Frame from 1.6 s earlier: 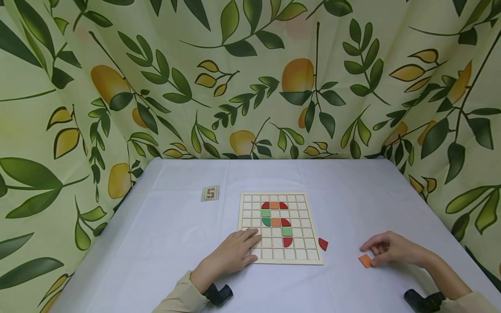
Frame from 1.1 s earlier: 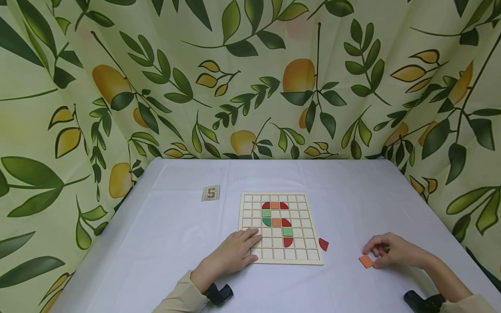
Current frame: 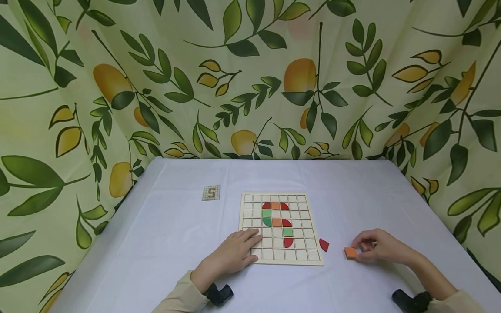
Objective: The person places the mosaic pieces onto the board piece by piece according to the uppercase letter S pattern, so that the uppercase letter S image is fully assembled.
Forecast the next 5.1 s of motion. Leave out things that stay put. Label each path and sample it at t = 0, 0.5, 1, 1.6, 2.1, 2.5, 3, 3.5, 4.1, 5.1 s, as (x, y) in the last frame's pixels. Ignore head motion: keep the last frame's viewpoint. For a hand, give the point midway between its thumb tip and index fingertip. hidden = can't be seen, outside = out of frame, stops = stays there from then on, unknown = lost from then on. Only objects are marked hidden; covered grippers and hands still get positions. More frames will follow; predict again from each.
orange square mosaic tile: (351, 253) (339, 250) (328, 247) (316, 243) (307, 241) (299, 240) (291, 241) (285, 240) (282, 241) (279, 242)
right hand: (359, 257) (345, 254) (335, 250) (323, 247) (312, 245) (306, 244) (299, 246) (290, 244) (287, 246) (284, 247)

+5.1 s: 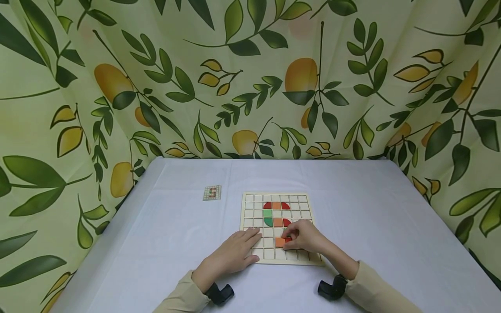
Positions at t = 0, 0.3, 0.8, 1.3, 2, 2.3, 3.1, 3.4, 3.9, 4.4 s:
right hand: (285, 247) (285, 247) (286, 246) (291, 241) (306, 240) (311, 241) (322, 244) (326, 246) (329, 249) (330, 250)

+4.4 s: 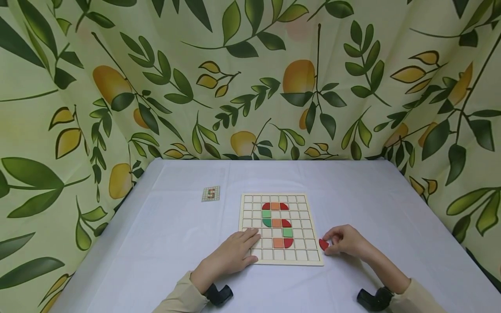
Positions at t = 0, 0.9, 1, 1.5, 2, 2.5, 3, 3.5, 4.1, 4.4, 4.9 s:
red quarter-circle mosaic tile: (323, 244) (323, 243) (323, 243) (324, 242) (323, 239) (318, 238) (306, 240) (298, 238) (291, 238) (288, 238) (283, 238)
right hand: (328, 251) (329, 249) (330, 249) (331, 248) (330, 244) (324, 243) (312, 246) (303, 244) (296, 242) (293, 242) (289, 243)

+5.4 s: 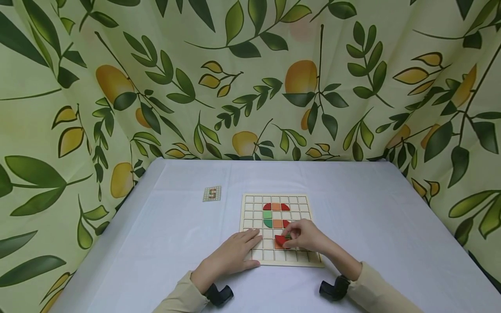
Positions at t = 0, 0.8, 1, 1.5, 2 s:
red quarter-circle mosaic tile: (280, 240) (274, 242) (272, 242) stops
right hand: (285, 245) (279, 246) (278, 246) stops

